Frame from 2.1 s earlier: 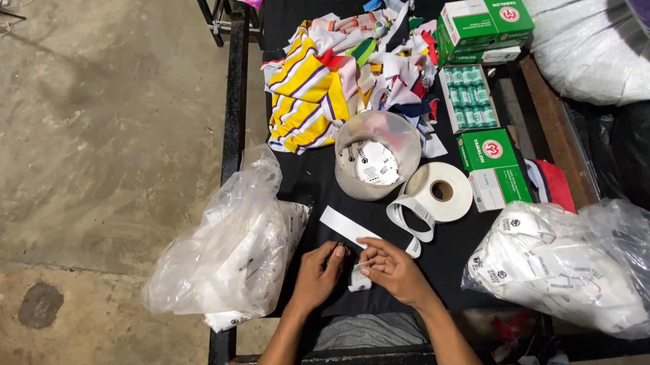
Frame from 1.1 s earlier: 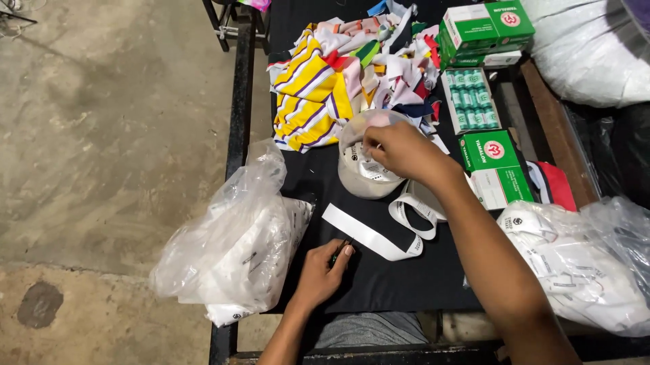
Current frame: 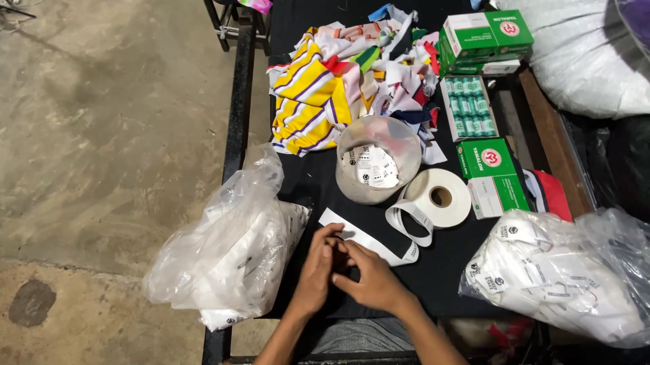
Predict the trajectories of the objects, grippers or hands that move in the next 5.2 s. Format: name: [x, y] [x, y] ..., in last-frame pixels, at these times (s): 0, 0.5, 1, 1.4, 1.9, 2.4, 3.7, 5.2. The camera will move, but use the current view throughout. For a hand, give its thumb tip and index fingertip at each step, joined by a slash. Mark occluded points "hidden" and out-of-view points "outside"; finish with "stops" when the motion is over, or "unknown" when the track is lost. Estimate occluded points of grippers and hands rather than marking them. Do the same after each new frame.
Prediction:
white printed label ribbon: [364, 239] [354, 235] [355, 237] [348, 243] [349, 265] [354, 248] [356, 263] [359, 260]
small thread snips: [338, 244] [380, 251] [374, 247] [386, 262] [377, 288] [377, 265] [378, 264] [382, 264]
left hand: [327, 247]/[343, 226] [335, 246]/[346, 232] [339, 246]/[343, 235] [329, 247]/[337, 245] [350, 267]/[351, 257] [352, 263]/[346, 245] [352, 262]/[354, 251] [359, 272]/[359, 251]
right hand: [333, 277]/[331, 247] [360, 249]/[372, 258] [362, 246]/[368, 234] [372, 240]/[364, 236] [372, 281]/[345, 263] [358, 268]/[364, 260] [360, 263]/[359, 252] [364, 264]/[362, 254]

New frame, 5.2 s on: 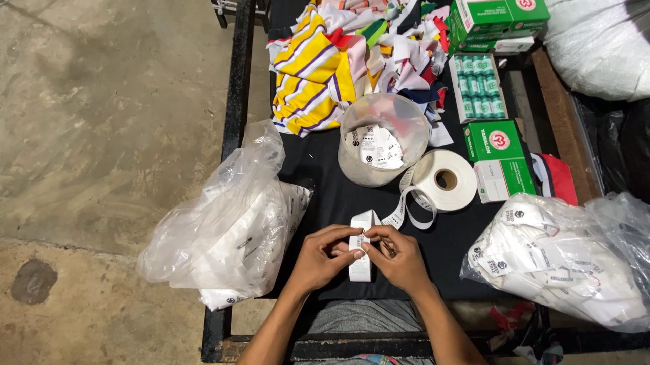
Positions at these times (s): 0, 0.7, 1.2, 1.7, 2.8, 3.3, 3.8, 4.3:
small thread snips: [385, 246] [380, 243] [379, 245] [371, 245] stops
right hand: [366, 246]/[364, 236] [371, 247]/[366, 242] [371, 251]/[365, 240] [375, 248]/[367, 247] stops

